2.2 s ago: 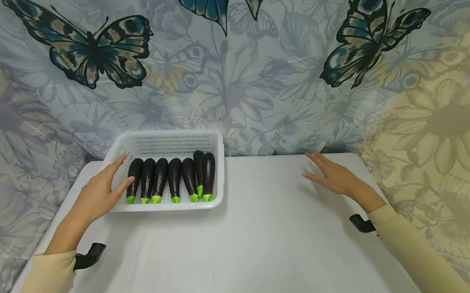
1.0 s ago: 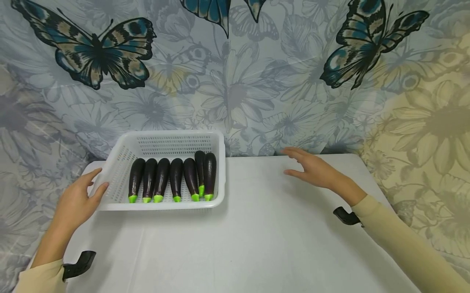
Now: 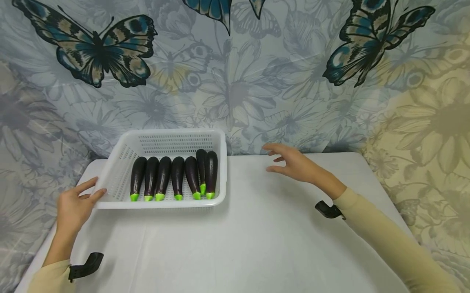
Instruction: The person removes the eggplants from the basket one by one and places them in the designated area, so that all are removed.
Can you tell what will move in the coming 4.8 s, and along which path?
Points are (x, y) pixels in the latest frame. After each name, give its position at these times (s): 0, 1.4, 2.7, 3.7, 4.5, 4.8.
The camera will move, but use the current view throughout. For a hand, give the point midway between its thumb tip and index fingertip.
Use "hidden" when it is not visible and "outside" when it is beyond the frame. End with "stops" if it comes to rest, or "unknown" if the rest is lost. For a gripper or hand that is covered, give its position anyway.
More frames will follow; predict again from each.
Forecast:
right hand: (272, 159) (239, 147) (204, 156) (206, 152) (210, 155) (209, 159)

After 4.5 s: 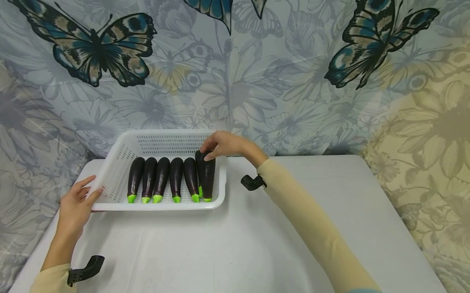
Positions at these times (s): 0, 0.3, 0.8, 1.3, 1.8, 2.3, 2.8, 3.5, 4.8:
dark purple eggplant with green stem: (208, 175) (207, 175) (205, 175) (204, 176) (203, 177) (203, 178) (203, 168) (216, 154) (245, 163)
right hand: (209, 157) (208, 160) (208, 161) (207, 164) (204, 167) (205, 168) (210, 148) (229, 132) (258, 145)

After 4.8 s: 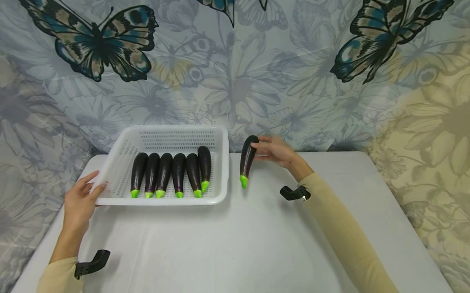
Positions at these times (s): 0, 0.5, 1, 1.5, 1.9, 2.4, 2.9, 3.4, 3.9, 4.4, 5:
dark purple eggplant with green stem: (248, 160) (243, 168) (246, 170) (247, 170) stops
right hand: (261, 142) (256, 152) (255, 155) (257, 154) (258, 153) (262, 152) (265, 148) (264, 142) (250, 134) (232, 136) (208, 140)

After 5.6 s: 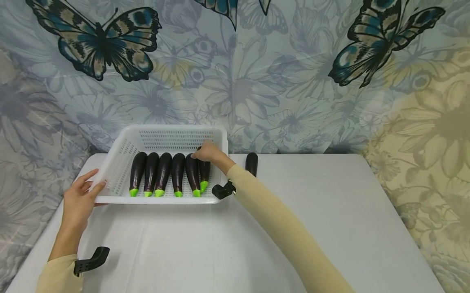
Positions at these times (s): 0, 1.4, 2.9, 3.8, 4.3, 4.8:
dark purple eggplant with green stem: (204, 168) (202, 168) (194, 162) (210, 149) (230, 144) (246, 151)
right hand: (202, 153) (205, 157) (194, 151) (212, 134) (233, 130) (251, 136)

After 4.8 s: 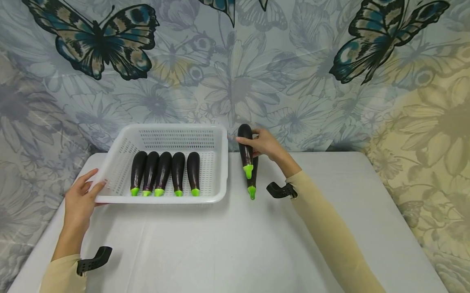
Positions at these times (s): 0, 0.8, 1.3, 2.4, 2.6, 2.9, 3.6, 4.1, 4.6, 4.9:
dark purple eggplant with green stem: (246, 150) (263, 167) (265, 174) stops
right hand: (251, 135) (270, 150) (273, 159) (275, 157) (278, 157) (281, 154) (275, 140) (259, 132) (248, 123) (235, 122)

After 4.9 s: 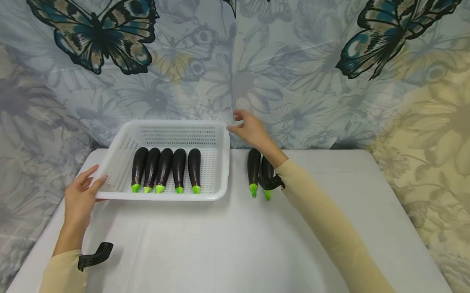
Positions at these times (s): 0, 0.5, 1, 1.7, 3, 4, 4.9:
dark purple eggplant with green stem: (194, 169) (194, 169) (194, 169) (194, 169) (190, 169) (191, 158) (220, 145)
right hand: (237, 118) (218, 128) (208, 137) (204, 154) (194, 157) (196, 143) (229, 129)

